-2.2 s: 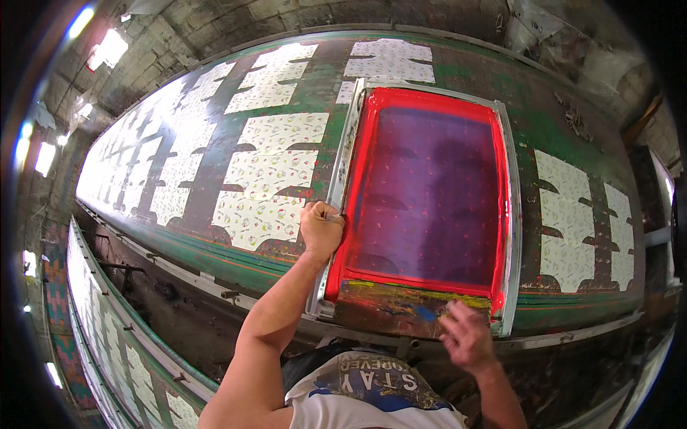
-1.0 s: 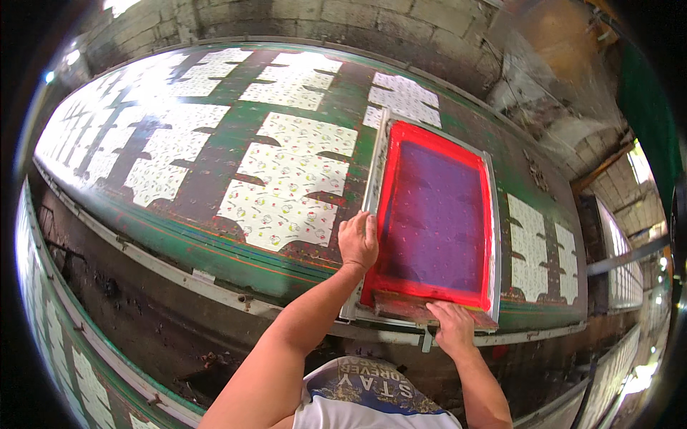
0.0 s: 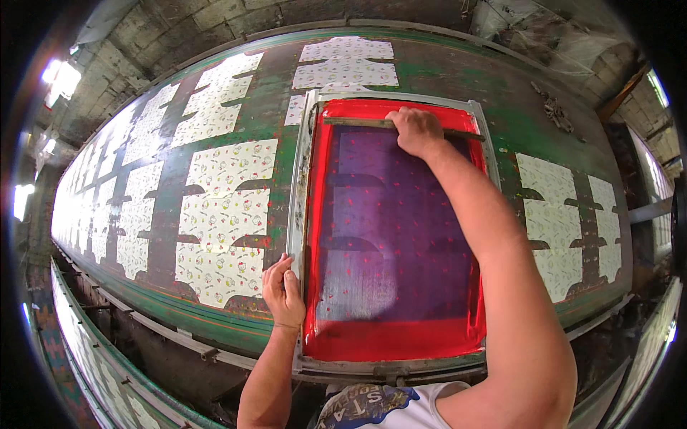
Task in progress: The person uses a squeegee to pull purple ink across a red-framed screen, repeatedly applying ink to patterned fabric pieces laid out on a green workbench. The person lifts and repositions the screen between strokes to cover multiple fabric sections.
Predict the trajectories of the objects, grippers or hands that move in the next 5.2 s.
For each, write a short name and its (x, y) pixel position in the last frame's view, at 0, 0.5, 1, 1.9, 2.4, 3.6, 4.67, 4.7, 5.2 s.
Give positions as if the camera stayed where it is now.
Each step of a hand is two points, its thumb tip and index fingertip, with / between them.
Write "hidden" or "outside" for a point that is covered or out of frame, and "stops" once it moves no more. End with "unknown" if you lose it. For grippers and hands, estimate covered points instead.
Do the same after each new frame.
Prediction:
red-bordered metal printing screen: (395, 223) (394, 219) (398, 231) (406, 230) (397, 218) (433, 233) (551, 237) (551, 236) (534, 230)
paint-stained wooden squeegee: (406, 128) (408, 109) (412, 155) (407, 349) (409, 363) (412, 352) (541, 331) (542, 331) (545, 325)
left hand: (287, 272)/(290, 260) (289, 275)/(289, 263) (288, 267)/(291, 259) (305, 250)/(296, 238) (289, 251)/(282, 237) (292, 251)/(286, 249) (470, 268)/(470, 268) (471, 269)/(471, 269) (472, 265)/(470, 262)
right hand: (400, 125)/(391, 121) (410, 110)/(401, 108) (413, 154)/(401, 150) (404, 351)/(395, 343) (409, 379)/(409, 359) (511, 305)/(517, 292) (582, 287)/(581, 281) (583, 286)/(582, 281) (575, 305)/(583, 289)

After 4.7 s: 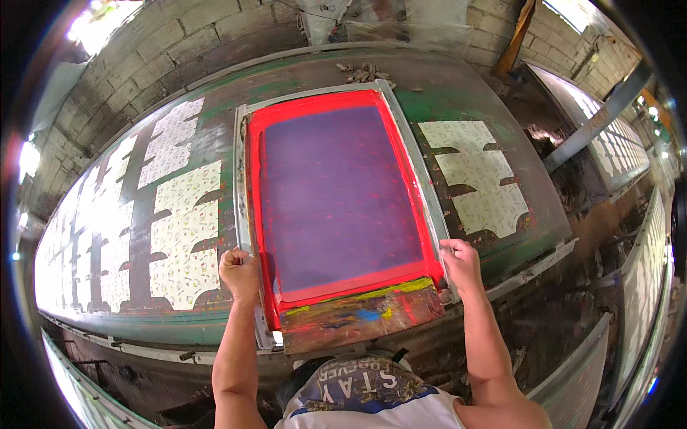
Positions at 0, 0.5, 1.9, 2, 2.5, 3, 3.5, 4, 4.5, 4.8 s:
paint-stained wooden squeegee: (363, 316) (362, 308) (363, 272) (358, 248) (332, 142) (323, 109) (332, 130) (363, 243) (370, 302) (367, 305)
left hand: (252, 259)/(244, 258) (257, 256)/(251, 253) (262, 242)/(262, 235) (261, 245)/(261, 236) (255, 255)/(258, 238) (256, 260)/(259, 241) (255, 258)/(258, 239) (257, 247)/(257, 233) (263, 237)/(259, 231) (258, 243)/(251, 236)
right hand: (442, 251)/(441, 243) (420, 278)/(425, 254) (363, 275)/(349, 266) (359, 251)/(345, 243) (330, 141)/(320, 137) (327, 109)/(314, 106) (332, 130)/(322, 131) (362, 248)/(348, 245) (361, 332)/(354, 301) (376, 336)/(366, 309)

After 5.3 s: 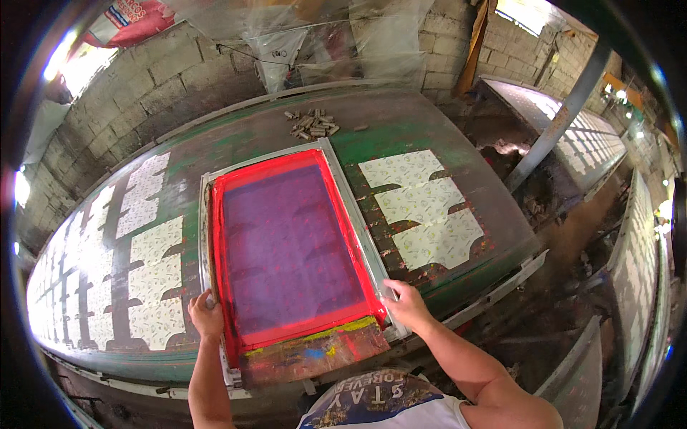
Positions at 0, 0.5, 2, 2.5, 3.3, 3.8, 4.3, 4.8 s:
red-bordered metal printing screen: (288, 255) (293, 250) (427, 213) (423, 219) (423, 213) (414, 211) (409, 208) (416, 214)
paint-stained wooden squeegee: (313, 352) (315, 356) (463, 294) (469, 288) (469, 281) (414, 181) (382, 137) (401, 155)
left hand: (214, 304)/(207, 291) (212, 306)/(208, 299) (347, 269)/(343, 268) (361, 265)/(343, 251) (372, 261)/(360, 247) (368, 258)/(365, 251) (367, 263)/(367, 254) (363, 263)/(362, 255)
right hand: (380, 297)/(383, 279) (385, 293)/(385, 281) (501, 242)/(497, 237) (488, 298)/(478, 288) (477, 282)/(462, 277) (419, 178)/(406, 177) (389, 135)/(378, 133) (403, 158)/(393, 158)

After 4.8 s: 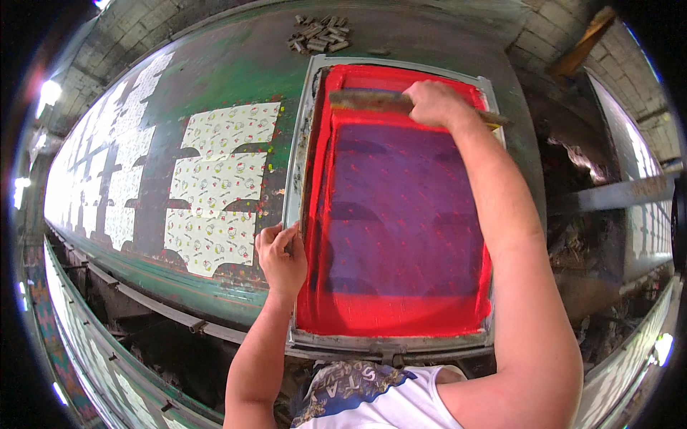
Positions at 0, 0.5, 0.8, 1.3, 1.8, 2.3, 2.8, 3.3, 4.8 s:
red-bordered metal printing screen: (399, 198) (404, 204) (413, 205) (399, 192) (415, 210) (475, 219) (600, 313) (596, 386) outside
paint-stained wooden squeegee: (419, 106) (416, 276) (409, 326) (398, 338) (403, 335) (427, 352) (544, 395) (564, 399) outside
left hand: (295, 236)/(296, 225) (297, 221)/(293, 210) (303, 226)/(297, 210) (286, 230)/(281, 213) (280, 228)/(278, 213) (297, 190)/(293, 182) (541, 198)/(552, 188) (623, 287)/(623, 287) (600, 418)/(600, 413)
right hand: (419, 111)/(406, 105) (419, 281)/(400, 266) (403, 329)/(396, 315) (454, 331)/(470, 309) (492, 304)/(490, 294) (528, 333)/(519, 321) (556, 408)/(561, 397) outside outside

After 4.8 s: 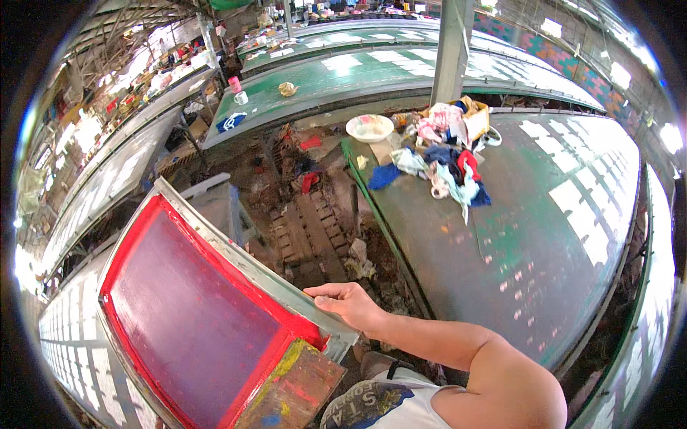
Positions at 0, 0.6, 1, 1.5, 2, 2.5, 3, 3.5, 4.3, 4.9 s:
red-bordered metal printing screen: (193, 322) (184, 181) (174, 149) (172, 146) (159, 146) (139, 151) (147, 129) (156, 110) (192, 79) (214, 67)
paint-stained wooden squeegee: (292, 394) (237, 231) (215, 167) (213, 134) (204, 130) (166, 147) (158, 141) (166, 126) (191, 97) (208, 86)
left hand: (165, 419)/(163, 415) (137, 254)/(134, 262) (138, 221)/(139, 230) (154, 193)/(151, 207) (139, 199)/(133, 217) (115, 184)/(112, 193) (119, 155)/(116, 161) (133, 130)/(131, 134) (168, 93)/(166, 94) (194, 74)/(194, 74)
right hand: (311, 298)/(302, 291) (259, 154)/(254, 154) (231, 114)/(228, 117) (215, 115)/(211, 120) (200, 113)/(196, 117) (172, 131)/(170, 133) (177, 121)/(175, 122) (182, 104)/(181, 105) (210, 78)/(210, 79) (226, 69)/(227, 70)

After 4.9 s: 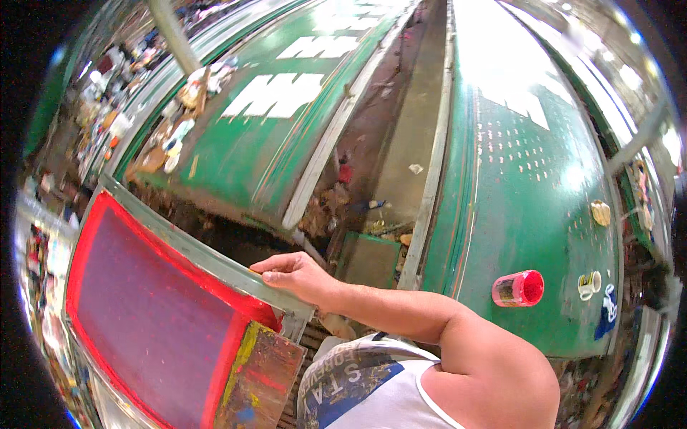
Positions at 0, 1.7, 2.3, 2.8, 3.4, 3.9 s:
red-bordered metal printing screen: (161, 316) (187, 134) (256, 106) (269, 104) (274, 99) (277, 103)
paint-stained wooden squeegee: (260, 384) (253, 167) (317, 127) (332, 116) stops
left hand: (144, 405)/(137, 400) (151, 231)/(141, 237) (233, 171)/(216, 179) (259, 164)/(241, 171) (266, 151)/(249, 157) (268, 155)/(251, 162)
right hand: (261, 281)/(252, 275) (268, 108)/(264, 109) (320, 79)/(321, 86) (335, 74)/(332, 80) (343, 73)/(341, 76) (346, 78)/(344, 79)

